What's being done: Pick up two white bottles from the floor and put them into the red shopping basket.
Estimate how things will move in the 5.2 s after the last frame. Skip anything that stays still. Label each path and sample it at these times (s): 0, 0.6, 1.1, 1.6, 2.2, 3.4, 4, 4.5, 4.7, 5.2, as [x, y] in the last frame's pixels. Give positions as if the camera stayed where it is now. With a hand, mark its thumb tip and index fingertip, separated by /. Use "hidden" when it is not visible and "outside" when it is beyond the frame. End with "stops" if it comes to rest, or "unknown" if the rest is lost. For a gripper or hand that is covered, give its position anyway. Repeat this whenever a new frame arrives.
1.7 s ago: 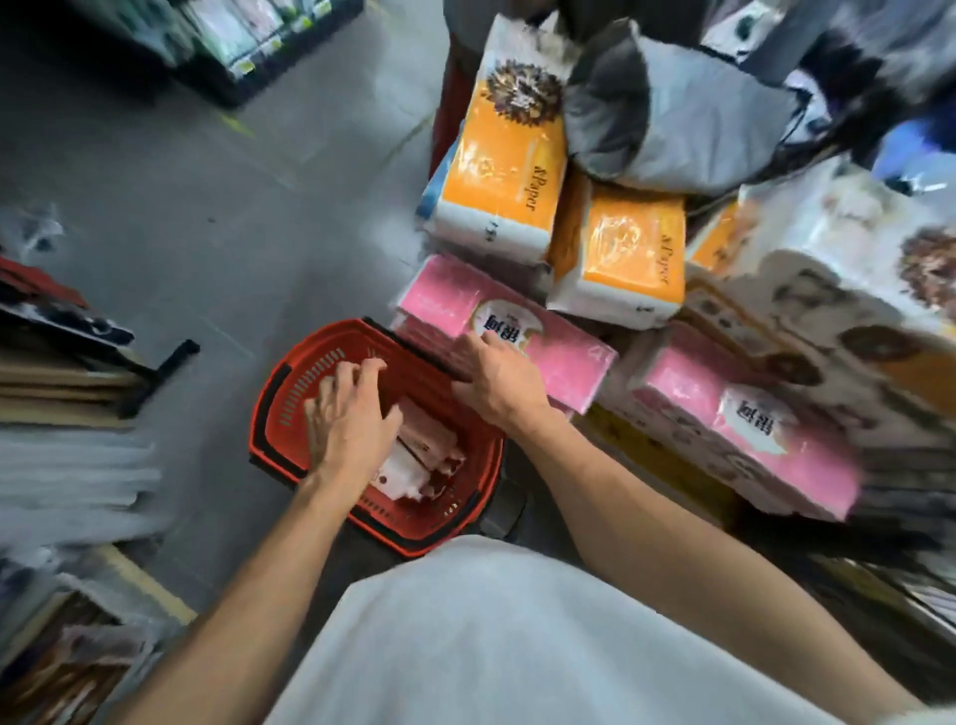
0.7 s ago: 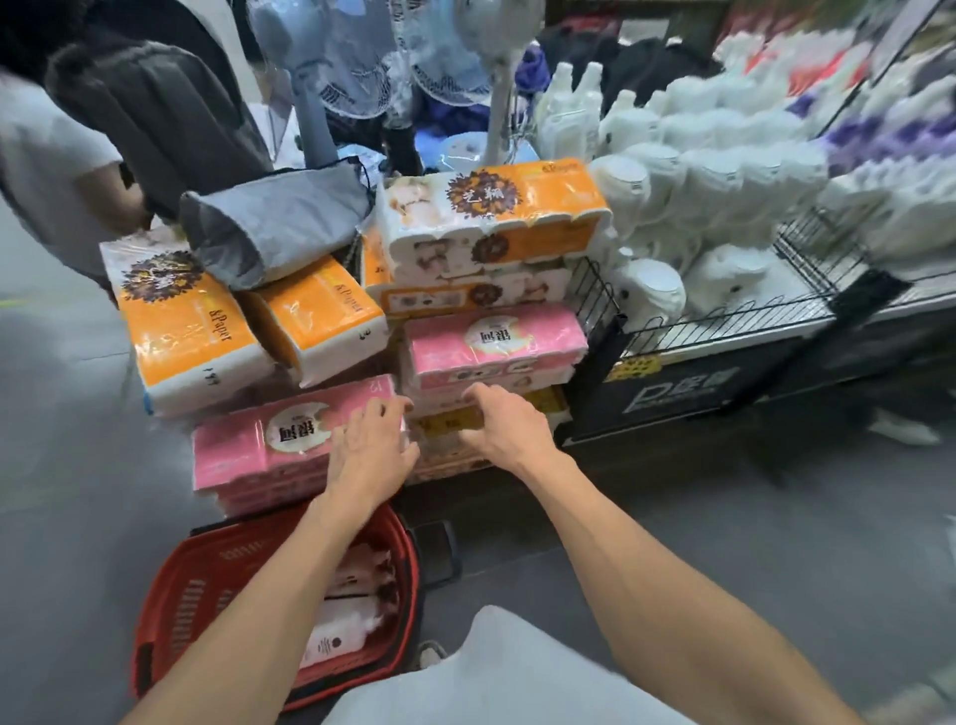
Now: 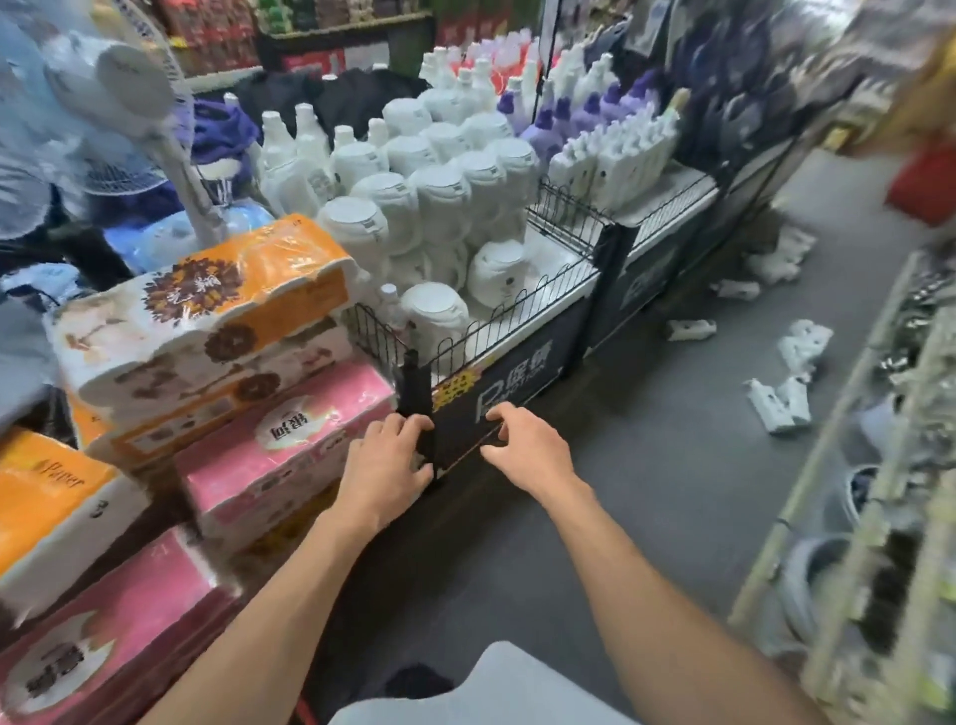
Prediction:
left hand: [433, 462]/[431, 419] [558, 397]/[574, 364] [646, 377]/[668, 348] [711, 330]/[726, 304] [771, 287]/[786, 267] [837, 251]/[848, 236] [839, 219]/[848, 208] [842, 213]/[848, 203] [842, 206]/[842, 198] [813, 213]/[811, 208]
right hand: [482, 445]/[486, 414] [636, 411]/[654, 396] [738, 409]/[762, 401] [804, 370]/[824, 364] [846, 314]/[861, 308] [916, 276]/[926, 271] [904, 250]/[917, 249] [907, 247]/[919, 246] [911, 243]/[923, 243] [879, 255]/[889, 256]

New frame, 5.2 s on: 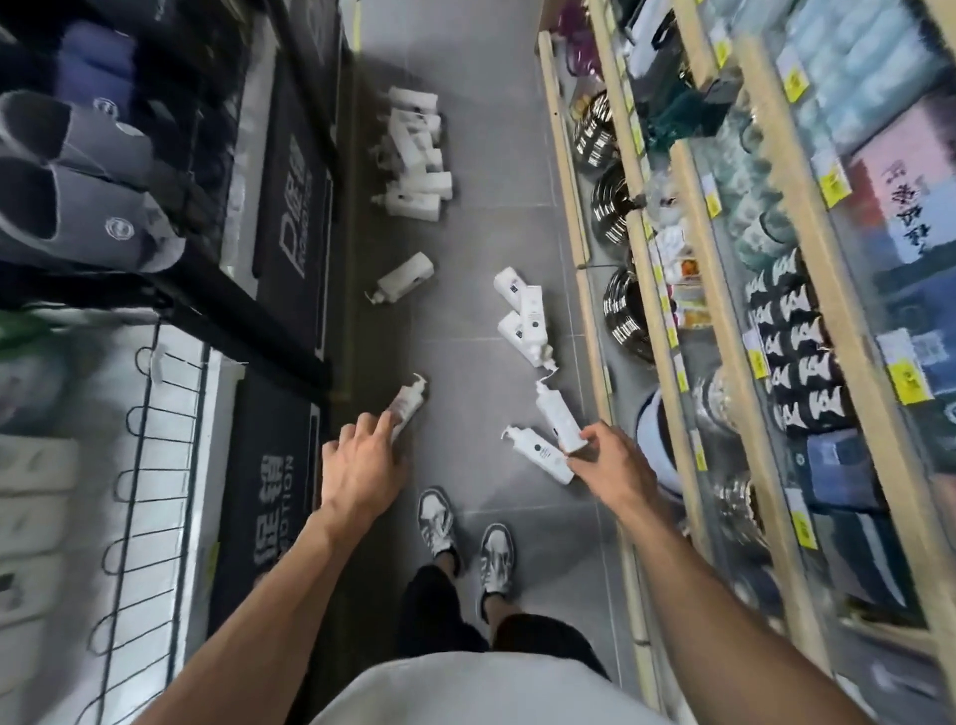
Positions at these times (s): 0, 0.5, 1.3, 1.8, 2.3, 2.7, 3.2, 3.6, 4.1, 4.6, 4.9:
white pump bottle: [405, 405] [405, 405] [405, 405] [400, 410] [387, 417] [412, 416] [428, 416] [401, 443] [313, 435] [197, 560] outside
white pump bottle: [541, 454] [541, 454] [541, 454] [535, 450] [540, 456] [532, 449] [515, 433] [520, 435] [454, 390] [332, 353] [257, 423]
left hand: [405, 456]/[394, 421] [404, 430]/[393, 399] [413, 409]/[403, 394] [414, 419]/[392, 408] [400, 432]/[377, 406] [420, 428]/[404, 409] [436, 430]/[417, 406] [409, 463]/[380, 427] [326, 450]/[265, 405] [247, 558]/[74, 597] outside
right hand: [565, 461]/[578, 442] [555, 447]/[564, 428] [531, 439]/[539, 427] [525, 448]/[539, 428] [531, 465]/[541, 440] [518, 457]/[531, 434] [503, 441]/[519, 414] [501, 449]/[525, 408] [440, 420]/[457, 341] [343, 383]/[275, 285] [261, 459]/[133, 395]

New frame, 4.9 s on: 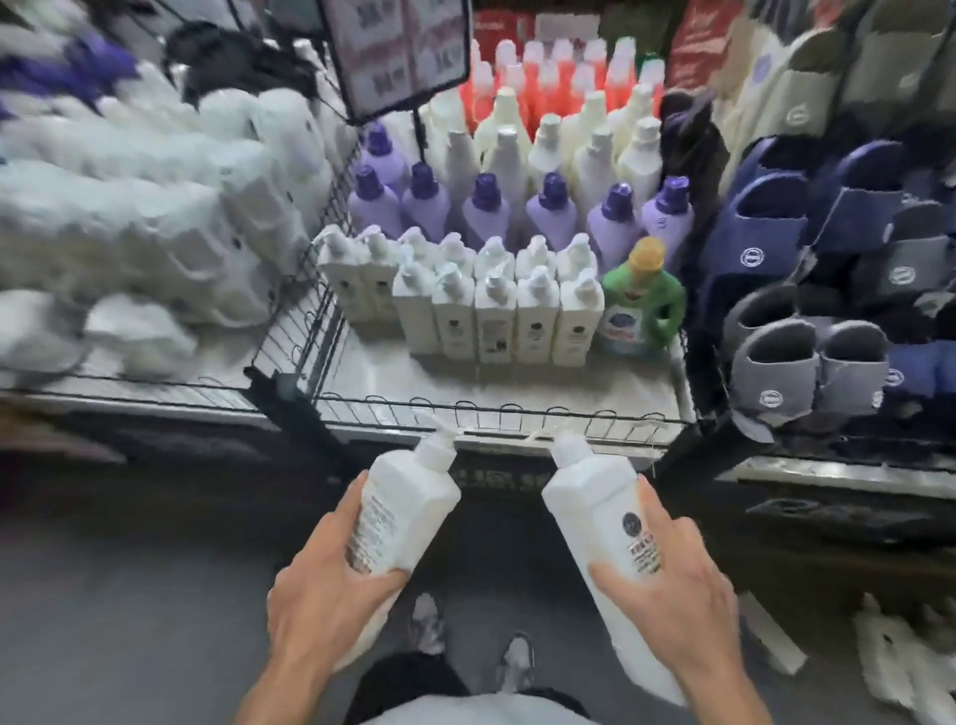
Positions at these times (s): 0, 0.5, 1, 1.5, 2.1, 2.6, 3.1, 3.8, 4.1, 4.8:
white pump bottle: [391, 535] [105, 680] outside outside outside outside outside outside outside outside
white pump bottle: [618, 553] [355, 553] [95, 614] outside outside outside outside outside outside outside
left hand: [405, 571]/[361, 469] [149, 699]/[27, 640] outside outside outside outside outside outside outside outside
right hand: [593, 565]/[644, 473] [330, 588]/[353, 472] [67, 656]/[73, 534] outside outside outside outside outside outside outside

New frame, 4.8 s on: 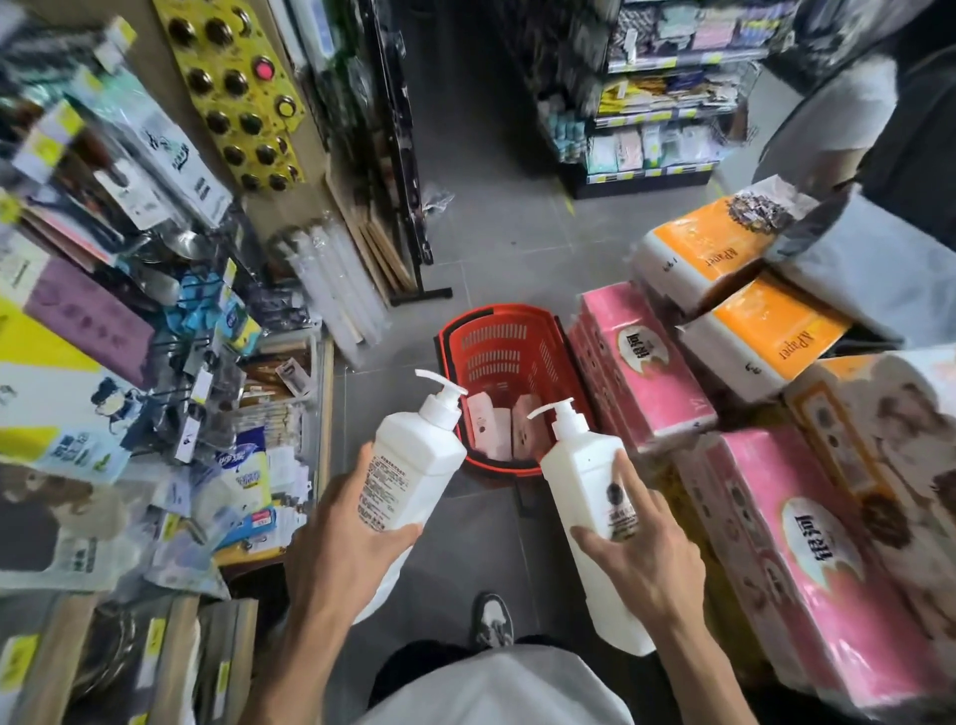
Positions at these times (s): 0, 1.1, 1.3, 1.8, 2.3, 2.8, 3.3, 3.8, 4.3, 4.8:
white pump bottle: [400, 490] [348, 261] [379, 243] [428, 210] [460, 175] [510, 245] [525, 317] [514, 355] [509, 374] [514, 358]
white pump bottle: [597, 523] [492, 422] [508, 407] [541, 365] [518, 365] [494, 397] [521, 421] [502, 446] [505, 456] [505, 440]
left hand: [418, 521]/[365, 439] [362, 307]/[355, 246] [387, 289]/[387, 232] [427, 255]/[433, 203] [451, 215]/[477, 176] [495, 272]/[520, 250] [512, 338]/[526, 319] [498, 371]/[512, 355] [492, 389]/[507, 370] [498, 359]/[507, 352]
right hand: [578, 532]/[622, 448] [441, 355]/[514, 329] [466, 336]/[536, 314] [508, 301]/[573, 280] [492, 277]/[554, 274] [494, 317]/[545, 326] [522, 364]/[559, 375] [503, 398]/[537, 405] [504, 408]/[535, 417] [506, 396]/[530, 406]

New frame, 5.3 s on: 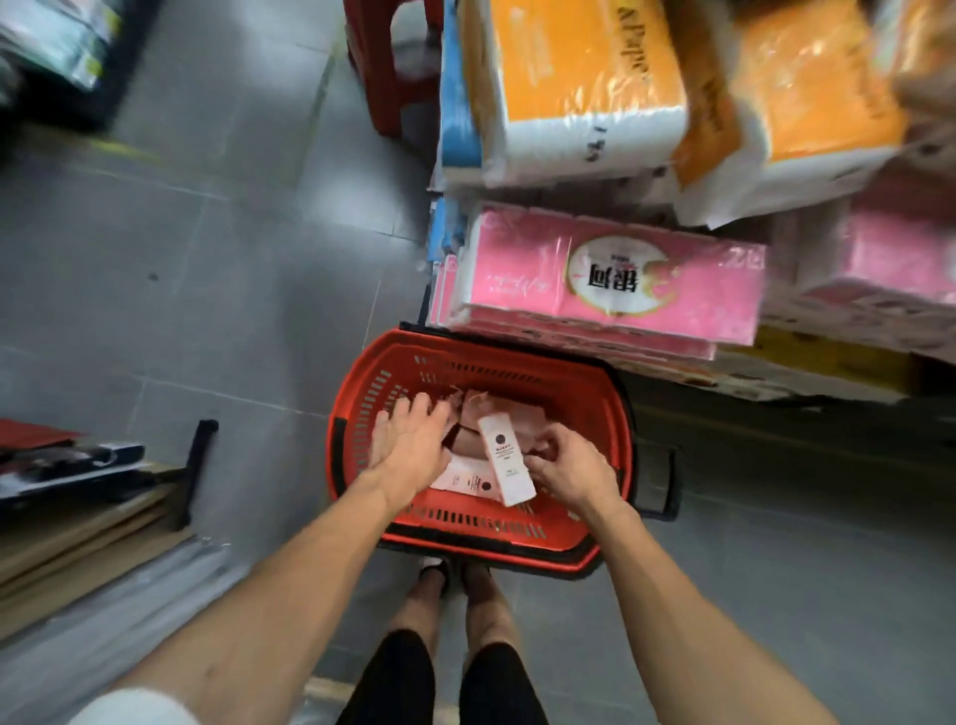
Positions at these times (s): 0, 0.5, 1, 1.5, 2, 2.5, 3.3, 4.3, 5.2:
left hand: [445, 449]/[446, 413] [560, 546]/[582, 488] outside/[930, 690] outside outside outside outside outside outside
right hand: [521, 460]/[538, 445] [650, 627]/[668, 584] outside outside outside outside outside outside outside

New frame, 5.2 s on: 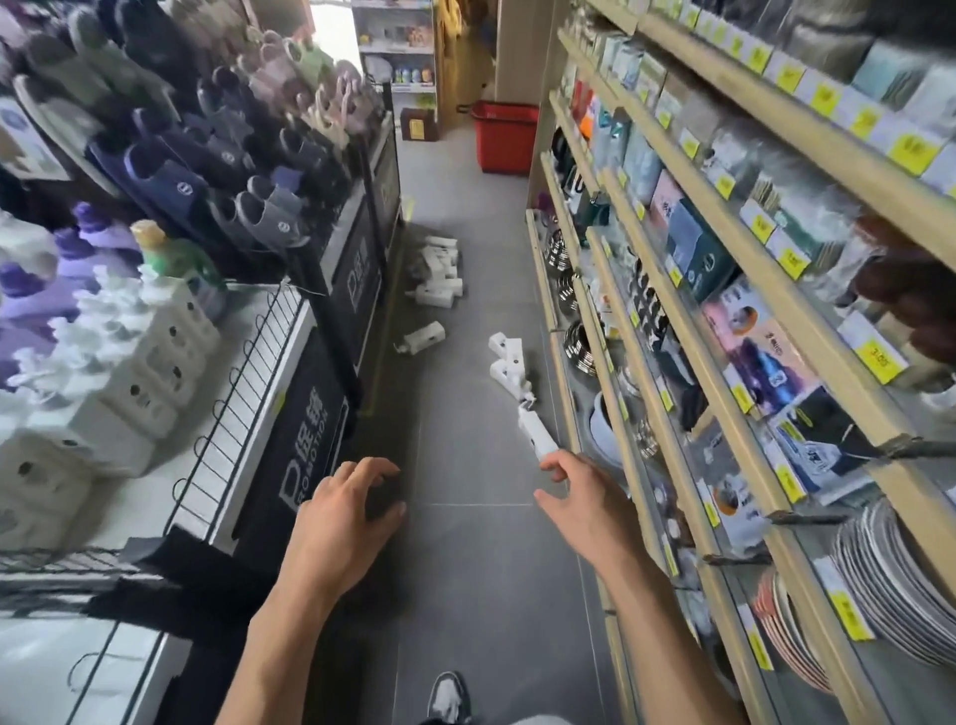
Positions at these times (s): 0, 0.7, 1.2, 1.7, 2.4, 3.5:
left hand: [403, 502]/[396, 467] [437, 357]/[435, 335] [445, 304]/[443, 286] [423, 235]/[421, 218] [487, 217]/[492, 204] [512, 195]/[523, 191]
right hand: [539, 491]/[541, 466] [534, 364]/[538, 347] [530, 309]/[533, 297] [508, 255]/[513, 245] [537, 240]/[543, 233] [547, 223]/[558, 222]

